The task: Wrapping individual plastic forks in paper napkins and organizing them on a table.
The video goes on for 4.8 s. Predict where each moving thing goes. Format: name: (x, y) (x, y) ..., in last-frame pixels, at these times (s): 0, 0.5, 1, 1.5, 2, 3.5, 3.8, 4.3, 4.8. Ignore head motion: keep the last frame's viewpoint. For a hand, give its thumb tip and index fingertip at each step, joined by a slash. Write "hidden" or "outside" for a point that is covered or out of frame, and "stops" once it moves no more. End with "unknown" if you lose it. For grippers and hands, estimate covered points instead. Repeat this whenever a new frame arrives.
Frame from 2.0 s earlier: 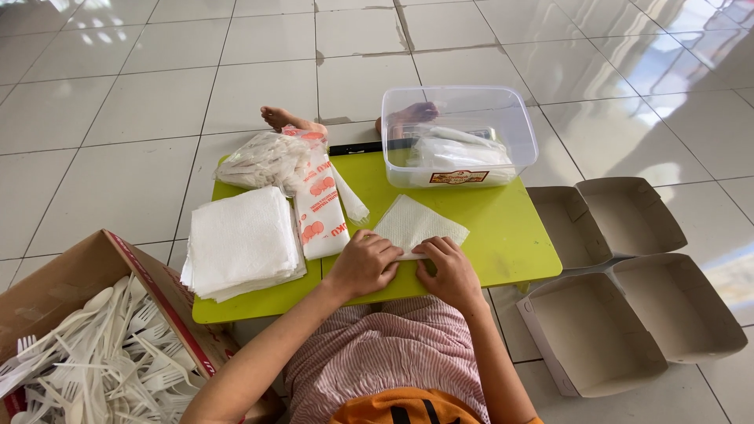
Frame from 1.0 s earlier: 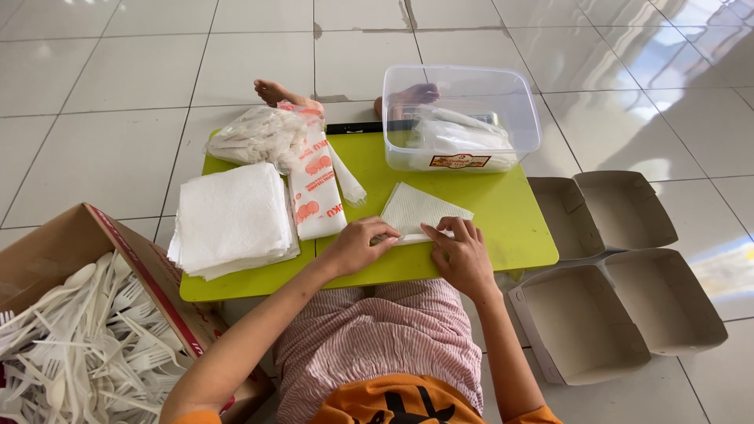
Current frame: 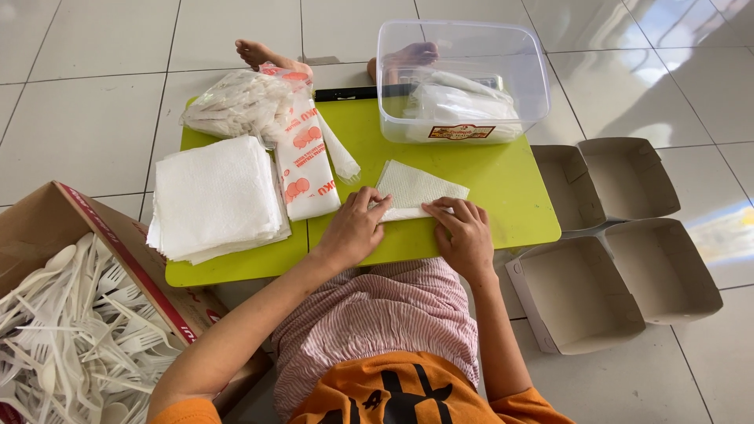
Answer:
white napkin rolled around clear cutlery: (415, 194) (410, 206) (411, 205) (411, 212) (406, 216) (403, 221) (398, 234) (397, 271) (397, 258)
left hand: (384, 225)/(390, 199) (375, 218)/(378, 212) (377, 236)/(385, 213) (373, 244)/(376, 234) (373, 241)/(376, 212) (375, 236)/(372, 214) (354, 260)/(364, 237) (351, 285)/(367, 277) (349, 291)/(361, 248)
right hand: (438, 223)/(426, 207) (443, 221)/(425, 200) (439, 220)/(437, 200) (440, 217)/(436, 207) (438, 217)/(431, 204) (435, 219)/(431, 208) (413, 248)/(422, 220) (424, 260)/(424, 254) (431, 246)/(432, 245)

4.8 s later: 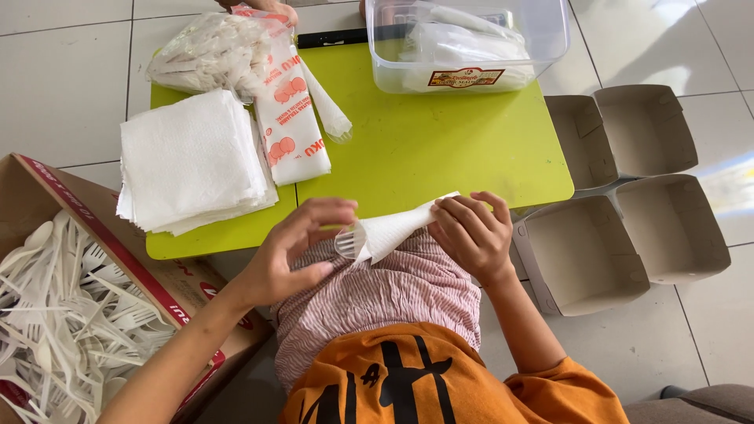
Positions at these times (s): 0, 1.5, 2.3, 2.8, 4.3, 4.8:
white napkin rolled around clear cutlery: (395, 228) (363, 241) (394, 170) (405, 166) (484, 207) (493, 207)
left hand: (343, 265)/(355, 218) (368, 256)/(365, 229) (297, 184)/(299, 167) (299, 187)/(304, 179) (391, 250)/(386, 249) (393, 248)/(384, 248)
right hand: (432, 215)/(433, 214) (367, 267)/(371, 254) (386, 191)/(391, 191) (394, 185)/(398, 186) (459, 208)/(474, 205) (461, 208)/(480, 204)

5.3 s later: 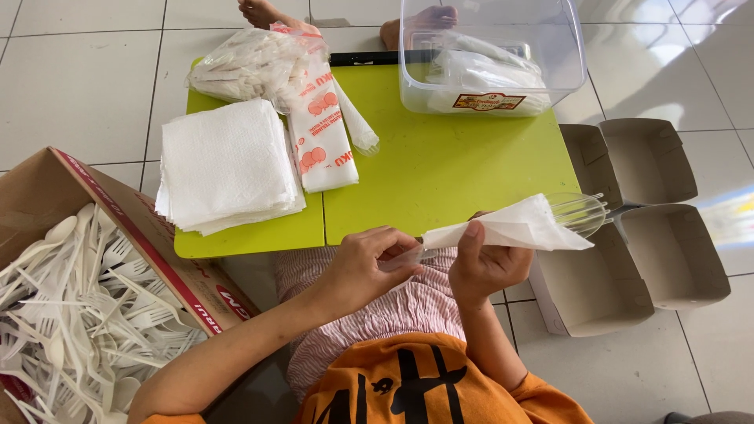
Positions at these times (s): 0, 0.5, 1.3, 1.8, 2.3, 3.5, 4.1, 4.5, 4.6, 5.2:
white napkin rolled around clear cutlery: (512, 227) (500, 233) (492, 217) (470, 233) (442, 209) (425, 223) (426, 225) (416, 226) (415, 226) (390, 230)
small clear plastic sleeve: (401, 261) (398, 261) (402, 261) (420, 290) (385, 256) (409, 252) (406, 261) (402, 258) (399, 258) (382, 256)
left hand: (419, 265)/(417, 251) (417, 256)/(412, 241) (420, 264)/(422, 249) (415, 266)/(424, 256) (407, 242)/(408, 224) (411, 247)/(412, 222) (413, 256)/(417, 236) (410, 246)/(413, 219) (409, 245)/(413, 228) (403, 235)/(396, 191)
right hand: (477, 225)/(499, 221) (463, 227)/(489, 225) (452, 223)/(464, 223) (449, 255)/(435, 242) (497, 208)/(478, 165) (439, 212)/(445, 195) (449, 206)/(457, 181) (439, 202)/(446, 179) (439, 201)/(444, 178) (423, 206)/(423, 183)

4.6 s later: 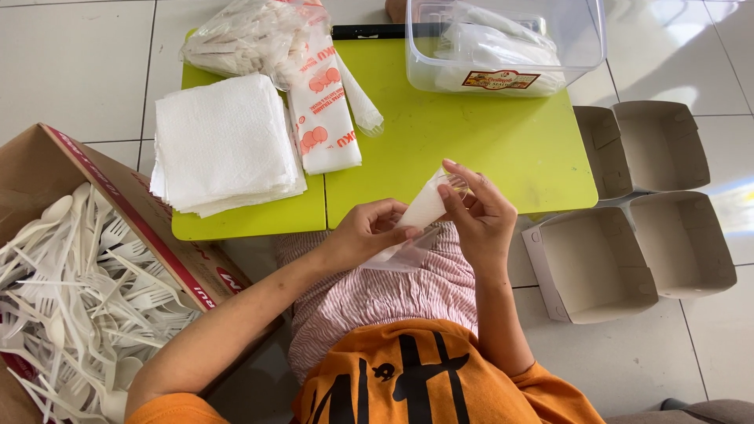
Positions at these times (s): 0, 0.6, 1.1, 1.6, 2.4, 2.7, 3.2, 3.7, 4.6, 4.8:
white napkin rolled around clear cutlery: (421, 212) (395, 216) (383, 233) (506, 18) (465, 28) hidden hidden hidden hidden hidden
small clear plastic sleeve: (403, 245) (386, 242) (384, 245) (505, 23) (464, 30) hidden hidden hidden hidden hidden
left hand: (415, 232)/(419, 214) (408, 222)/(401, 175) (404, 207)/(401, 174) outside (406, 12)/outside (269, 24)/outside (127, 313)/(115, 285) (161, 309)/(134, 314) (28, 266)/(23, 278) (89, 290)/(77, 290)
right hand: (446, 187)/(453, 162) (430, 192)/(431, 167) (399, 234)/(411, 191) (502, 102)/(518, 100) (522, 49)/(517, 56) outside (144, 260)/(98, 265) (151, 258)/(123, 245) (141, 267)/(140, 261) (143, 265)/(148, 256)

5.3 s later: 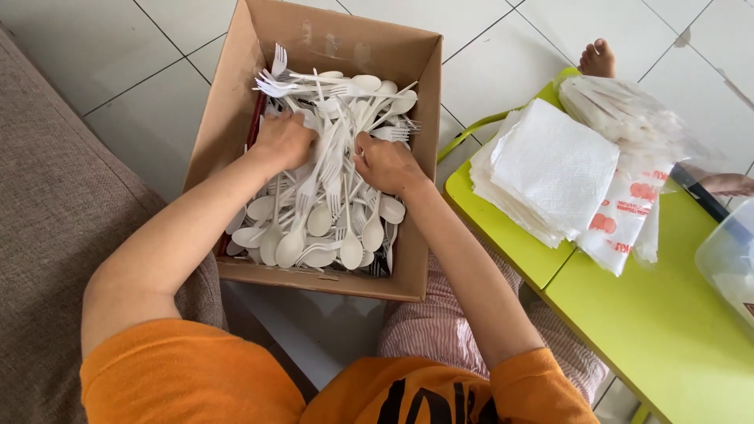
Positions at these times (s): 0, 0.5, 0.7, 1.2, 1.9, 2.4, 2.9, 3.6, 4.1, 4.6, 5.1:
left hand: (307, 143)/(306, 143) (300, 142)/(321, 130) (302, 141)/(323, 128) (292, 125)/(310, 114) (292, 110)/(300, 98) (293, 137)/(316, 112) (254, 88)/(260, 83) (310, 131)/(306, 124) (296, 144)/(290, 131) (282, 95)/(283, 98) (333, 110)/(334, 110)
right hand: (357, 159)/(365, 156) (358, 161)/(366, 158) (359, 161)/(365, 157) (361, 162)/(366, 155) (361, 163)/(366, 150) (360, 163)/(366, 157) (362, 162)/(367, 151) (361, 162)/(366, 151) (360, 162)/(365, 155) (360, 158)/(364, 148) (360, 139)/(360, 125)

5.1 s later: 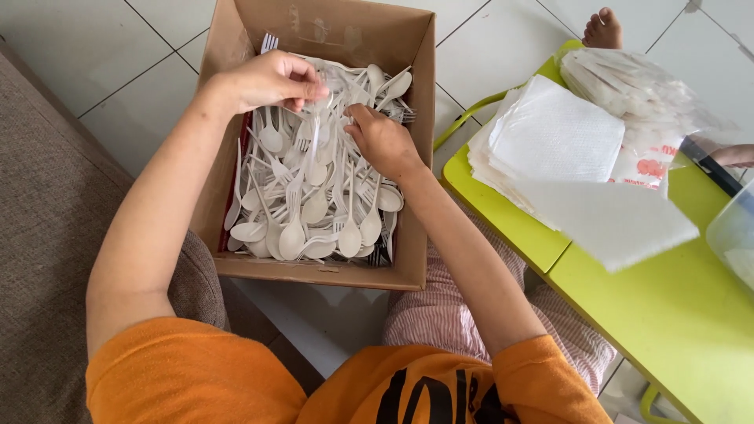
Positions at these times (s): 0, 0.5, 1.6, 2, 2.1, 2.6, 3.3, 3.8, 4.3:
clear plastic spoon: (318, 115) (334, 90) (324, 103) (449, 126) (535, 201) (581, 300) (543, 178) (547, 172) (636, 152)
clear plastic fork: (344, 100) (343, 111) (331, 111) (455, 135) (538, 208) (578, 305) (550, 185) (552, 180) (634, 163)
white paper napkin: (610, 220) (610, 220) (610, 220) (610, 220) (610, 220) (451, 248) (466, 258) (475, 260) (479, 261)
white paper napkin: (556, 135) (556, 135) (556, 135) (556, 135) (556, 135) (556, 135) (556, 135) (554, 136) (583, 143)
left hand: (321, 99)/(322, 100) (335, 82)/(325, 78) (313, 59)/(296, 64) (425, 166)/(427, 101) (446, 245)/(468, 183) (417, 289)/(425, 279) (442, 292)/(446, 285) (448, 289)/(453, 279) (470, 289)/(470, 283)
right hand: (352, 128)/(351, 113) (351, 124)/(341, 113) (343, 121)/(342, 142) (475, 190)/(463, 192) (536, 238)/(520, 239) (569, 329)/(552, 319) (556, 208)/(565, 190) (561, 200)/(565, 184) (616, 182)/(619, 191)

